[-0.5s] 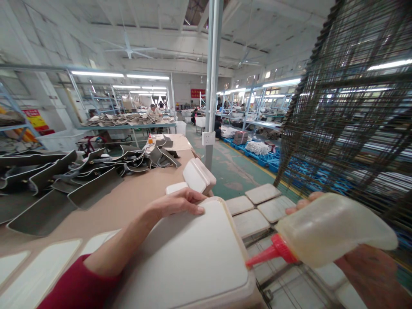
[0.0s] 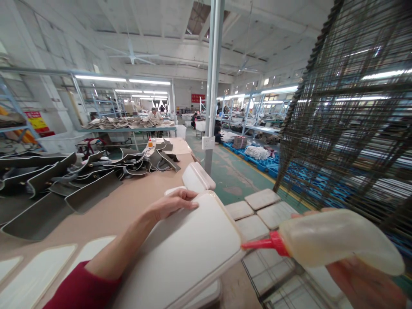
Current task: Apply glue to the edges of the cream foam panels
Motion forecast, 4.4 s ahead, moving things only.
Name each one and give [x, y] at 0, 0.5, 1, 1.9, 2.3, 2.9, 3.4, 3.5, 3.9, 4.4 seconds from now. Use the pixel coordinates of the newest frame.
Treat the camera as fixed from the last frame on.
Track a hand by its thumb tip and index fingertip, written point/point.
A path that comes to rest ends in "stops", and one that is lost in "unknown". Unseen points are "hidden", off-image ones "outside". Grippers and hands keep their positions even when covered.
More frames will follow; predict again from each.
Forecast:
translucent glue bottle with red nozzle: hidden [309, 220] [292, 210] [288, 211] [285, 203] [273, 178] [285, 186] [287, 188] [287, 191] [288, 198]
cream foam panel with rounded corners: [182, 255] [189, 242] [192, 241] [191, 247] [201, 253] [204, 256] [204, 245] [203, 243] [205, 238] [202, 236]
left hand: [199, 208]/[207, 207] [200, 199]/[201, 197] [198, 195]/[196, 195] [198, 192]/[194, 195] [200, 203]/[196, 206] [200, 210]/[201, 208] [197, 212]/[198, 196] [197, 211]/[197, 195] [200, 208]/[198, 191] [198, 205]/[198, 190]

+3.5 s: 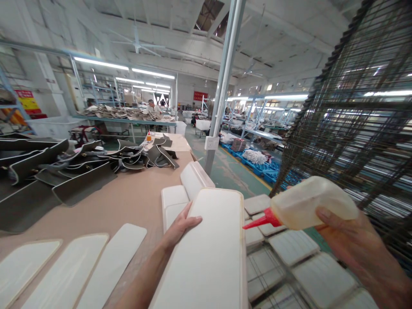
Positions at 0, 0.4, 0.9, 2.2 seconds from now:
translucent glue bottle with red nozzle: [308, 203] [306, 206] [305, 213] [310, 240]
left hand: [203, 218]/[200, 198] [206, 215]/[201, 194] [203, 211]/[202, 193] [202, 202]/[202, 187]
right hand: [313, 205]/[309, 187] [312, 206]/[314, 191] [311, 215]/[308, 194] [312, 247]/[306, 220]

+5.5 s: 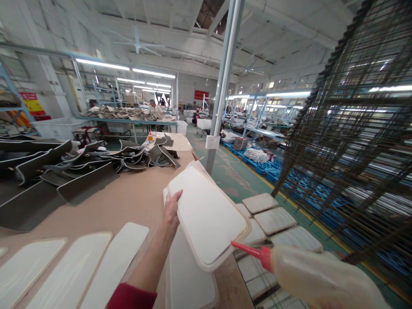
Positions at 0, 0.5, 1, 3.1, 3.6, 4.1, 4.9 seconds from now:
translucent glue bottle with red nozzle: hidden hidden [320, 258] hidden hidden [325, 247] [357, 223]
cream foam panel with rounded corners: [206, 215] [206, 213] [203, 211] [222, 207] [229, 214] [211, 217] [203, 229]
left hand: [183, 192]/[178, 186] [182, 191]/[175, 186] [179, 191]/[170, 188] [216, 224]/[218, 218] [227, 197]/[225, 178] [218, 197]/[223, 183] [207, 205]/[218, 193]

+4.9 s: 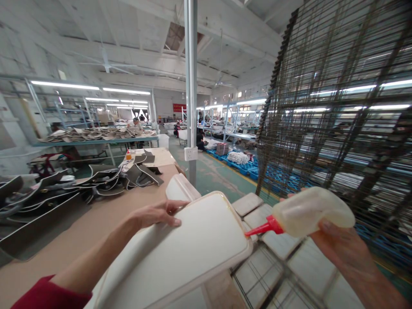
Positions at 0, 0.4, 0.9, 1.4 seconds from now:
translucent glue bottle with red nozzle: [310, 212] [317, 222] [316, 229] hidden
cream foam panel with rounded corners: [180, 253] [183, 249] [188, 248] [187, 250]
right hand: [315, 217]/[306, 193] [320, 226]/[326, 203] [318, 233]/[331, 225] unknown

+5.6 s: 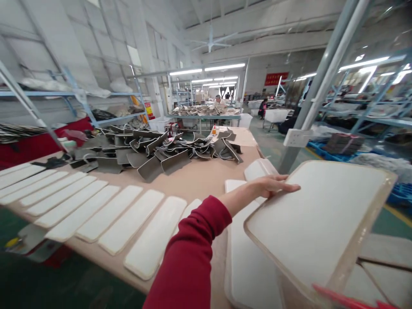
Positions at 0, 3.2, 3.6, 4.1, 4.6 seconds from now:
translucent glue bottle with red nozzle: hidden hidden outside [380, 216] outside
cream foam panel with rounded corners: hidden [296, 220] [301, 244] [298, 247] [312, 239]

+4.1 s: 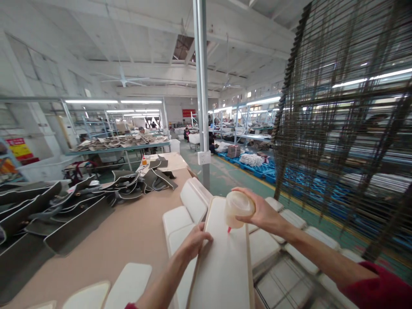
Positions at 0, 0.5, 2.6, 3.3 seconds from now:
translucent glue bottle with red nozzle: [238, 209] [276, 204] [274, 251] [280, 204]
cream foam panel with rounded corners: [223, 259] [224, 246] [225, 242] [224, 246]
left hand: [210, 242]/[214, 230] [211, 230]/[215, 215] [214, 227]/[220, 210] [216, 229]/[222, 210]
right hand: [237, 217]/[236, 190] [281, 203]/[280, 190] [282, 243]/[282, 218] [279, 214]/[290, 197]

